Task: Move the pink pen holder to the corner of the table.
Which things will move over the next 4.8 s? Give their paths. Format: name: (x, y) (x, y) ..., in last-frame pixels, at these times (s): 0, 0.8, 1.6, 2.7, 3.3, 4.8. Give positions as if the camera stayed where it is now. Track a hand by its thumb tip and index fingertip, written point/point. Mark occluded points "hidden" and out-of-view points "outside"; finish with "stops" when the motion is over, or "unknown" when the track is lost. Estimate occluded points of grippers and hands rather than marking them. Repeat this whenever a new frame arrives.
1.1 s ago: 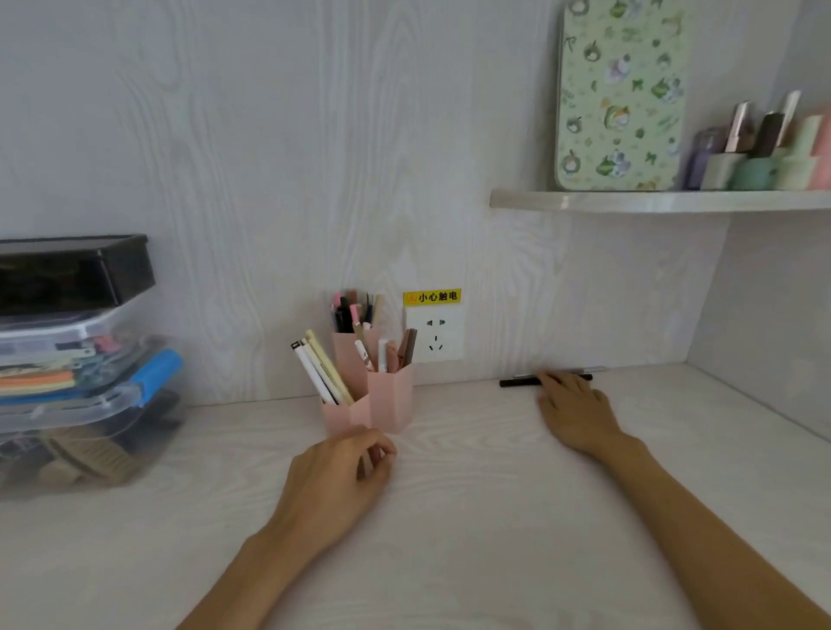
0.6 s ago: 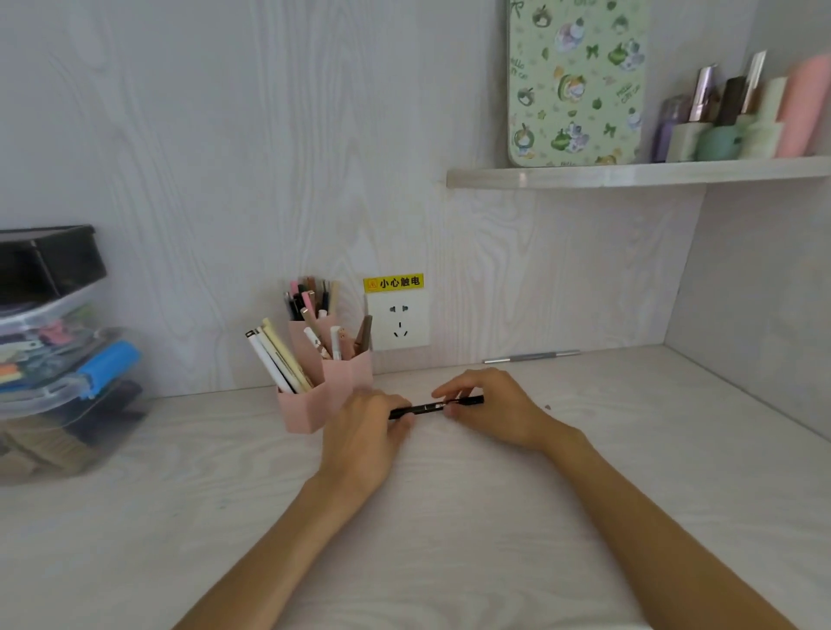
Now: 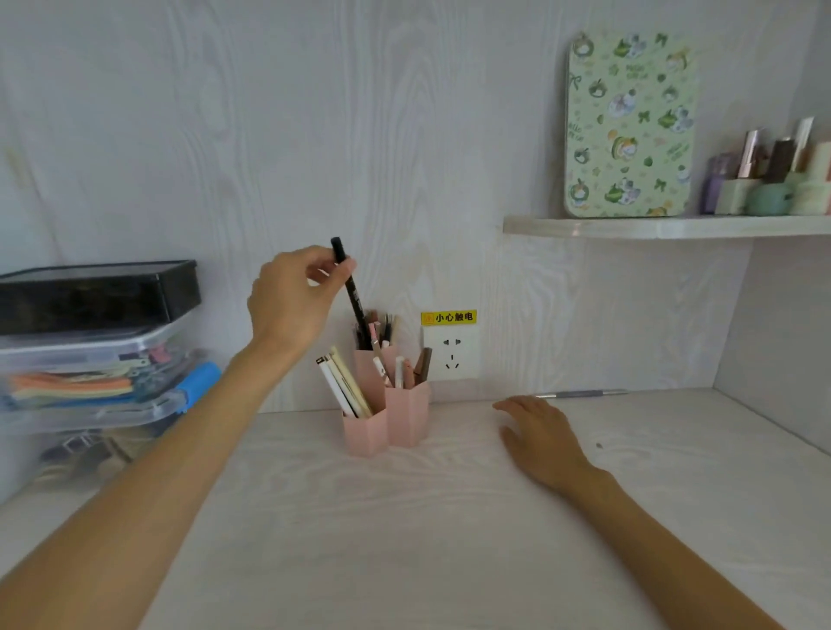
thin silver-gray pen: (578, 394) (573, 394) (516, 397) (362, 267) (360, 260) hidden
left hand: (352, 256)/(349, 264) (372, 298)/(358, 335) (354, 348)/(366, 341) (349, 215)/(326, 226) (351, 206)/(336, 217) (384, 443)/(369, 411)
right hand: (505, 425)/(495, 398) (552, 407)/(542, 393) (503, 390)/(498, 390) (482, 380)/(481, 382) (380, 430)/(412, 387) (400, 428)/(420, 388)

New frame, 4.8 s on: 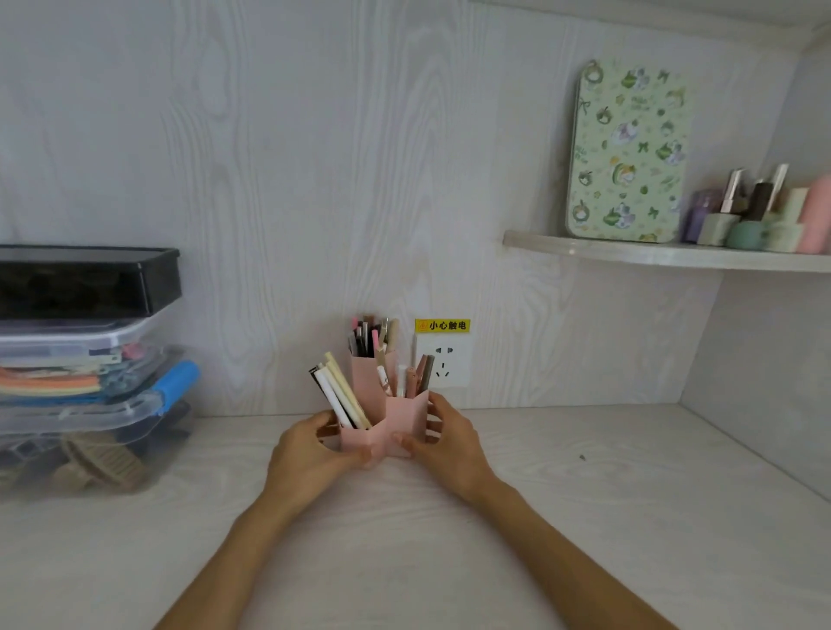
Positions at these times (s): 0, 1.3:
pink pen holder: (382, 416) (684, 407)
left hand: (377, 453)/(359, 419) (675, 428)/(648, 401)
right hand: (392, 438)/(412, 397) (701, 422)/(731, 403)

